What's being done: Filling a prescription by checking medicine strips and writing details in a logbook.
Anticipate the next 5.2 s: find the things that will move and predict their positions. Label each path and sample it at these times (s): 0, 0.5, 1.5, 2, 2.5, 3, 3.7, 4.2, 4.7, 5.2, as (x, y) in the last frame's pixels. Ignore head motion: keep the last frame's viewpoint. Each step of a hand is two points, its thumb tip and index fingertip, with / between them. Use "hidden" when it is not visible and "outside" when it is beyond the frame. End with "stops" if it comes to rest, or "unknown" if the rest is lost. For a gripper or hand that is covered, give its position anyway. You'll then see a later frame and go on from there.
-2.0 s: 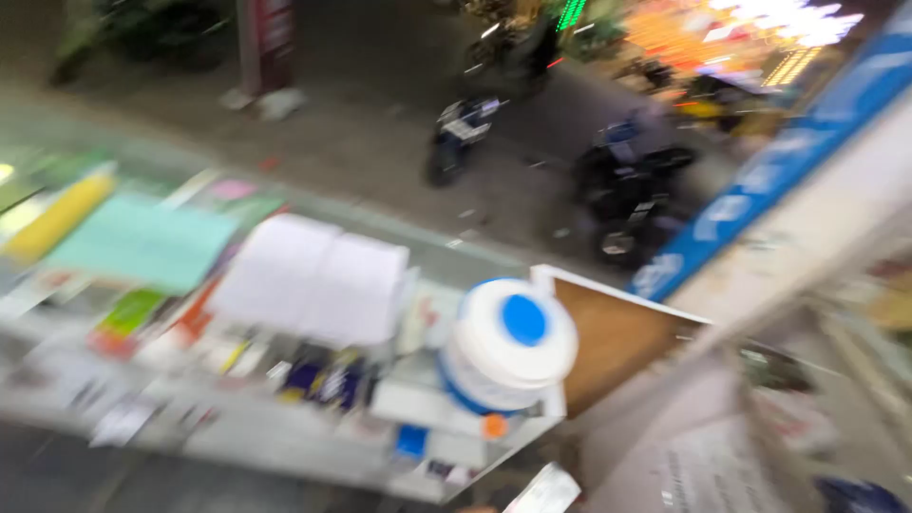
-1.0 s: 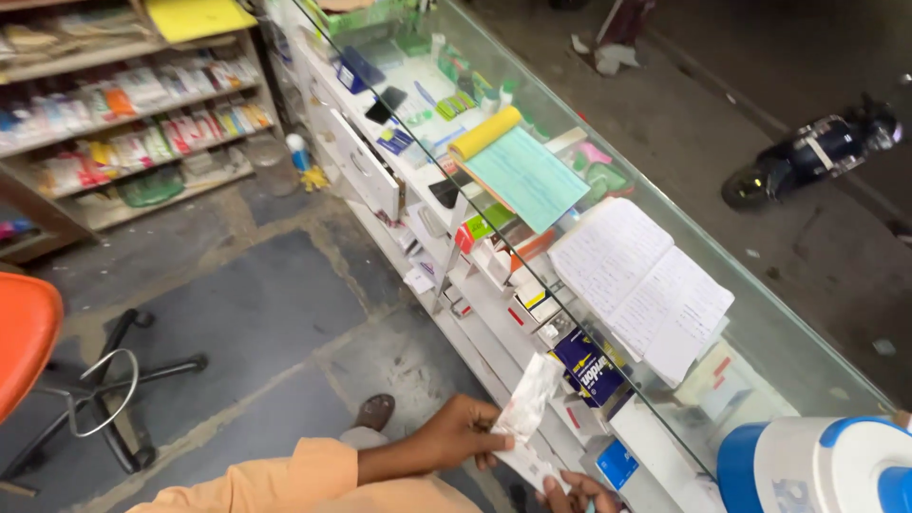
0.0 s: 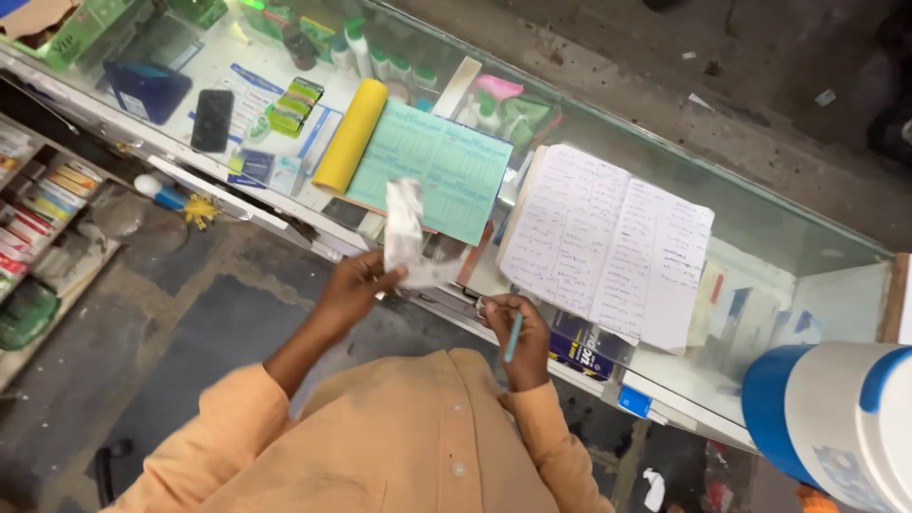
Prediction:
silver medicine strips: (409, 249) (417, 138) (418, 132) (418, 132) (417, 138) (417, 140) (424, 144) (421, 148) (422, 149) (408, 129)
teal pen: (513, 336) (456, 270) (487, 251) (478, 252) (488, 254) (457, 247) (445, 211) (445, 211) (447, 211) (461, 213)
left hand: (401, 272)/(398, 276) (411, 154)/(415, 155) (407, 146)/(420, 149) (409, 147)/(418, 149) (408, 152)/(419, 150) (407, 158)/(421, 159) (414, 150)/(418, 159) (410, 156)/(418, 163) (410, 154)/(420, 158) (403, 140)/(412, 139)
right hand: (493, 308)/(495, 300) (443, 244)/(456, 236) (473, 229)/(480, 227) (469, 229)/(473, 229) (476, 228)/(480, 227) (453, 223)/(459, 220) (431, 172)/(454, 183) (433, 180)/(449, 187) (436, 181)/(450, 187) (456, 186)/(473, 180)

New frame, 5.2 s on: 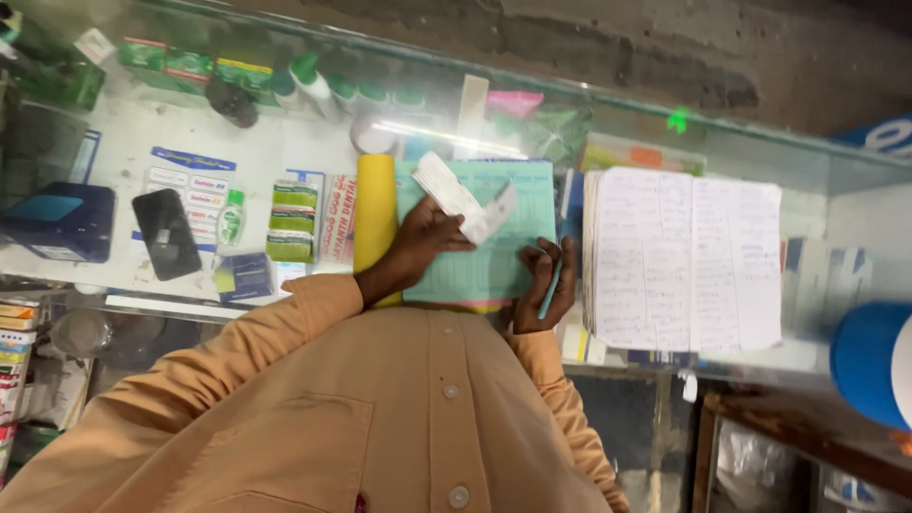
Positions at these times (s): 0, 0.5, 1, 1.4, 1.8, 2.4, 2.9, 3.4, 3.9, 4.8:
teal pen: (550, 288) (506, 301) (507, 299) (509, 303) (511, 304) (519, 300) (520, 298) (521, 299) (523, 298) (534, 300)
left hand: (463, 221)/(466, 210) (452, 209)/(452, 203) (451, 209)/(449, 204) (449, 209)/(446, 203) (453, 213)/(448, 205) (455, 208)/(452, 203) (459, 218)/(453, 202) (457, 222)/(454, 201) (457, 223)/(452, 203) (456, 223)/(459, 209)
right hand: (536, 259)/(550, 245) (487, 283)/(492, 274) (487, 282)/(489, 276) (488, 285)/(490, 277) (490, 291)/(492, 283) (498, 283)/(498, 275) (499, 281)/(500, 272) (502, 281)/(501, 274) (504, 282)/(503, 274) (512, 283)/(511, 273)

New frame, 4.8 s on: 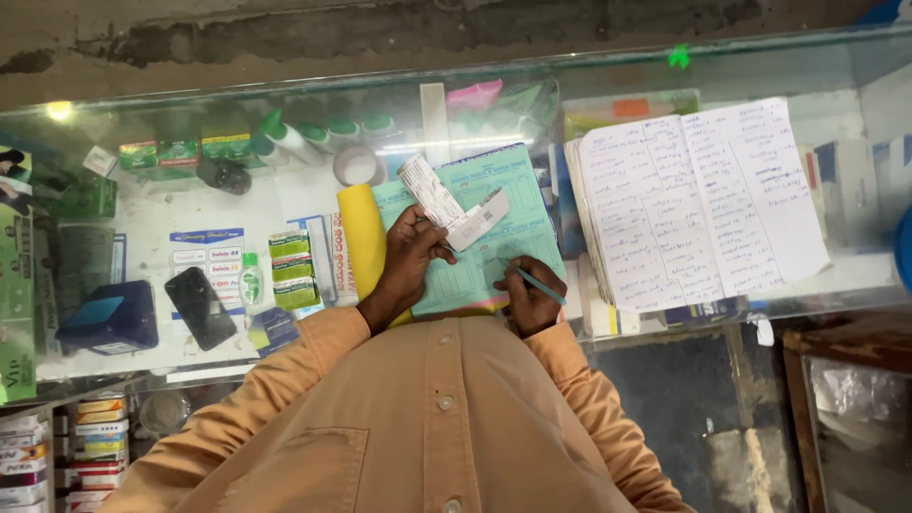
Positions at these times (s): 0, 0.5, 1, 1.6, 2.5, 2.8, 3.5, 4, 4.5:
teal pen: (539, 284) (547, 281) (544, 278) (546, 276) (555, 276) (555, 272) (547, 265) stops
left hand: (441, 229)/(441, 215) (444, 226)/(449, 208) (443, 224)/(449, 206) (442, 220)/(447, 203) (445, 221)/(450, 205) (449, 221)/(455, 200) stops
right hand: (512, 272)/(510, 263) (520, 267)/(519, 260) (519, 266)/(522, 259) (520, 264)/(522, 257) (526, 263)/(528, 258) (526, 259)/(528, 254) stops

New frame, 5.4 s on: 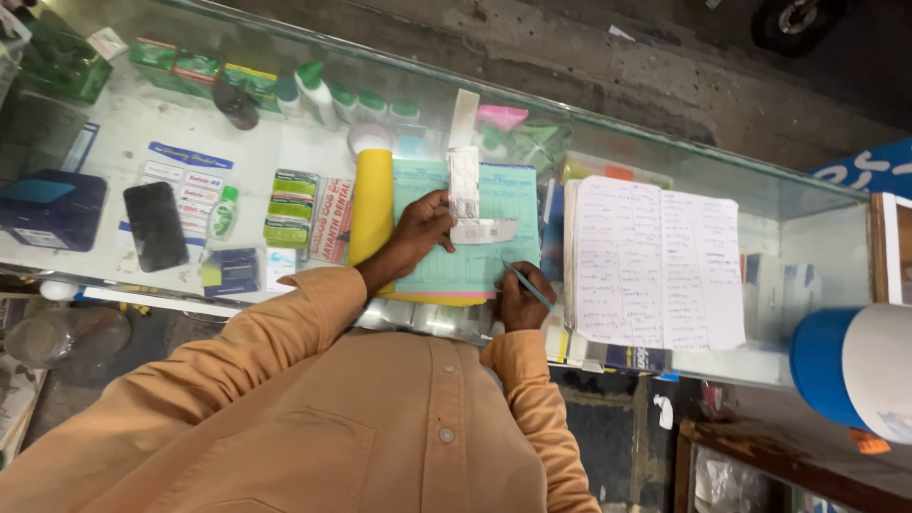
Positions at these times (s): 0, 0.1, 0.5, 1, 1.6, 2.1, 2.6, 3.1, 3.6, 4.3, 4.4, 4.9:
teal pen: (529, 286) (532, 286) (531, 285) (534, 287) (537, 290) (540, 291) (539, 291) (546, 292) stops
right hand: (510, 272)/(511, 266) (511, 271)/(513, 266) (515, 273)/(516, 267) (517, 274)/(518, 269) (517, 275)/(516, 271) (518, 275)/(519, 269) (519, 275)/(520, 270) (525, 273)/(524, 269) (527, 274)/(527, 269) stops

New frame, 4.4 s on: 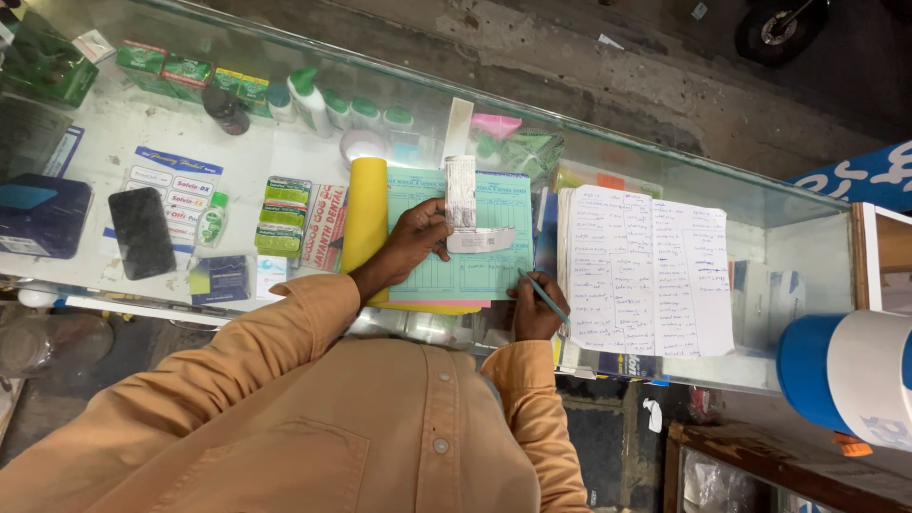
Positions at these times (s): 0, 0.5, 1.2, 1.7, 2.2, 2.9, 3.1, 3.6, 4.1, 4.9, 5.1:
teal pen: (546, 296) (545, 298) (545, 294) (550, 294) (534, 288) (528, 284) (528, 284) (532, 286) (532, 286) (537, 287) (541, 287)
right hand: (526, 279)/(527, 275) (525, 279)/(528, 273) (527, 277)/(529, 271) (534, 277)/(534, 273) (514, 268)/(517, 265) (512, 267)/(515, 263) (511, 267)/(514, 264) (515, 266)/(517, 265) (515, 267)/(517, 267) (519, 266)/(521, 264) (524, 266)/(525, 264)

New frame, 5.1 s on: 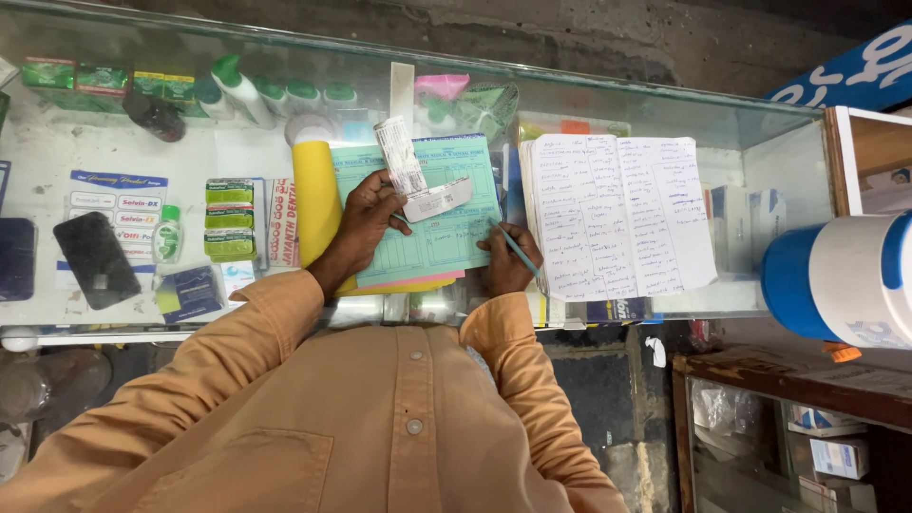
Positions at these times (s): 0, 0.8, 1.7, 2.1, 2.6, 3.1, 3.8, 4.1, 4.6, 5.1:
teal pen: (516, 248) (469, 253) (475, 254) (475, 254) (477, 253) (483, 253) (528, 248) (516, 247) stops
right hand: (495, 230)/(496, 227) (450, 238)/(453, 234) (455, 238)/(456, 235) (456, 237)/(458, 236) (459, 236)/(460, 235) (464, 235)/(464, 233) (508, 227)/(511, 226) (497, 229)/(499, 226) stops

